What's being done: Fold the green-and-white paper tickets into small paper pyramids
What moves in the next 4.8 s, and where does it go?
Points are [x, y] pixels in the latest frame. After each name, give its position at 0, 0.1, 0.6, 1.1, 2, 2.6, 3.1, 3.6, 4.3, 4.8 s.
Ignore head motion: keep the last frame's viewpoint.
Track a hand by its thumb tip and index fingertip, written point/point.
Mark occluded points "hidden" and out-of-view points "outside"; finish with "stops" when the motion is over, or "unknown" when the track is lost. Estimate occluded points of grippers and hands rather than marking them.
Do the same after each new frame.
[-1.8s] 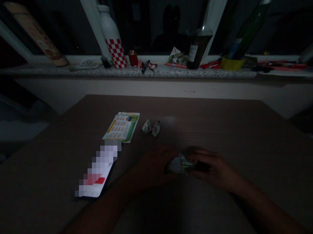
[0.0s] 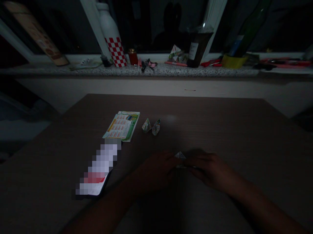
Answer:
green-and-white folded paper ticket: [180, 161] [180, 161] [179, 161] [179, 160] [179, 160] [179, 160] [179, 161] [188, 158] stops
left hand: [172, 171]/[184, 165] [171, 171]/[181, 165] [169, 167]/[174, 164] [173, 161]/[173, 162] [173, 160]/[172, 160] [173, 159]/[172, 160] [173, 163]/[173, 163] [178, 158]/[176, 150] [178, 157]/[177, 158] [176, 152]/[178, 158]
right hand: [189, 169]/[179, 165] [190, 170]/[179, 165] [191, 169]/[181, 166] [186, 163]/[179, 159] [185, 161]/[180, 163] [185, 160]/[181, 162] [182, 165]/[183, 164] [189, 154]/[195, 153] [189, 158]/[192, 157] [190, 157]/[193, 156]

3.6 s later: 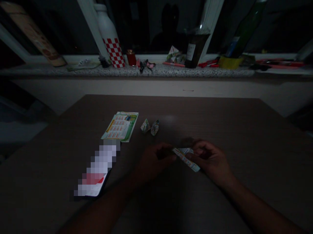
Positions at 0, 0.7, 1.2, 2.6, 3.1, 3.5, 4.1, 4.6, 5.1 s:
green-and-white folded paper ticket: [186, 157] [184, 159] [185, 159] [182, 175] [184, 179] [185, 176] [186, 167] [182, 161] [182, 159]
left hand: [176, 158]/[174, 150] [176, 157]/[176, 158] [174, 152]/[176, 158] [176, 160]/[177, 163] [178, 162]/[178, 164] [180, 164]/[179, 167] [183, 167]/[182, 170] [177, 159]/[178, 162] [177, 158]/[177, 161]
right hand: [187, 154]/[193, 153] [187, 158]/[190, 157] [188, 157]/[191, 155] [180, 162]/[182, 167] [179, 162]/[181, 170] [181, 158]/[181, 164] [184, 152]/[185, 158] [179, 157]/[179, 161] [179, 159]/[178, 165]

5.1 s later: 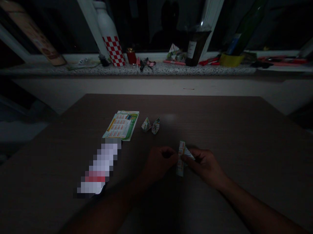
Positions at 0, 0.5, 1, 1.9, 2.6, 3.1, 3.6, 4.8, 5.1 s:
green-and-white folded paper ticket: [183, 157] [183, 157] [185, 154] [194, 144] [185, 157] [185, 160] [189, 151] stops
left hand: [178, 156]/[178, 159] [179, 157]/[179, 161] [181, 159]/[181, 163] [182, 158]/[182, 162] [181, 155]/[181, 159] [176, 153]/[174, 157] [173, 149]/[173, 153] [179, 153]/[180, 159] [183, 158]/[181, 168]
right hand: [181, 157]/[179, 163] [181, 157]/[181, 164] [182, 155]/[182, 158] [192, 144]/[190, 146] [182, 156]/[184, 162] [182, 160]/[184, 166] [187, 153]/[189, 159] [189, 153]/[191, 159] [189, 152]/[193, 159]

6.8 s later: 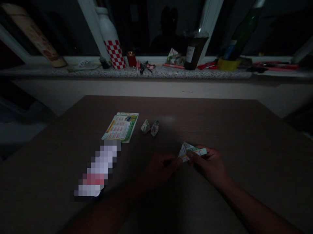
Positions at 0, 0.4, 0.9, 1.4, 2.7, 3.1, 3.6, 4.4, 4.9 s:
green-and-white folded paper ticket: [189, 152] [185, 155] [177, 155] [174, 154] [175, 158] [174, 157] [176, 149] [174, 147] [174, 148]
left hand: [182, 160]/[176, 174] [184, 162]/[180, 161] [180, 158]/[177, 163] [179, 155]/[175, 161] [180, 159]/[177, 165] [180, 159]/[176, 165] [176, 156]/[173, 146] [173, 153]/[171, 144] [173, 150]/[169, 141]
right hand: [187, 153]/[191, 162] [184, 157]/[187, 165] [184, 156]/[184, 158] [186, 155]/[183, 151] [184, 157]/[191, 169] [184, 158]/[190, 170] [187, 150]/[192, 165] [184, 151]/[185, 160] [182, 153]/[182, 158]

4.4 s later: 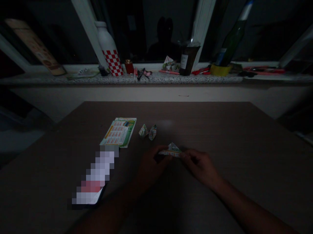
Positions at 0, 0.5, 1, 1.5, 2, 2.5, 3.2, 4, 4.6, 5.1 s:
green-and-white folded paper ticket: [172, 151] [172, 151] [171, 150] [172, 149] [172, 153] [177, 150] [175, 155] [175, 167] [174, 165] [173, 162]
left hand: [171, 156]/[169, 148] [171, 154]/[167, 145] [170, 153]/[167, 145] [169, 155]/[167, 144] [170, 155]/[171, 147] [174, 158]/[177, 149] [171, 152]/[174, 156] [168, 160]/[166, 166] [168, 162]/[166, 169] [167, 161]/[165, 168]
right hand: [182, 155]/[183, 164] [179, 157]/[180, 161] [179, 155]/[178, 158] [178, 153]/[177, 156] [177, 153]/[177, 160] [176, 153]/[176, 162] [179, 153]/[178, 152] [182, 166]/[180, 170] [181, 164]/[182, 173] [179, 161]/[179, 163]

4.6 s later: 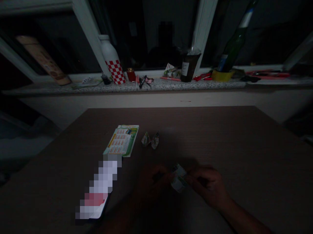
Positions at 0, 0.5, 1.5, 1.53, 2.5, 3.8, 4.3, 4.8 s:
green-and-white folded paper ticket: [179, 178] [177, 174] [175, 177] [175, 177] [173, 179] [175, 173] [174, 172] [176, 165]
left hand: [172, 174]/[170, 181] [171, 173]/[169, 181] [171, 173]/[171, 176] [171, 173]/[170, 176] [169, 171]/[168, 180] [170, 167]/[169, 180] stops
right hand: [185, 177]/[186, 187] [184, 173]/[183, 175] [182, 174]/[182, 171] [182, 174]/[182, 169] [180, 172]/[178, 174] [179, 169]/[177, 175] [180, 168]/[177, 166] [179, 171]/[179, 178]

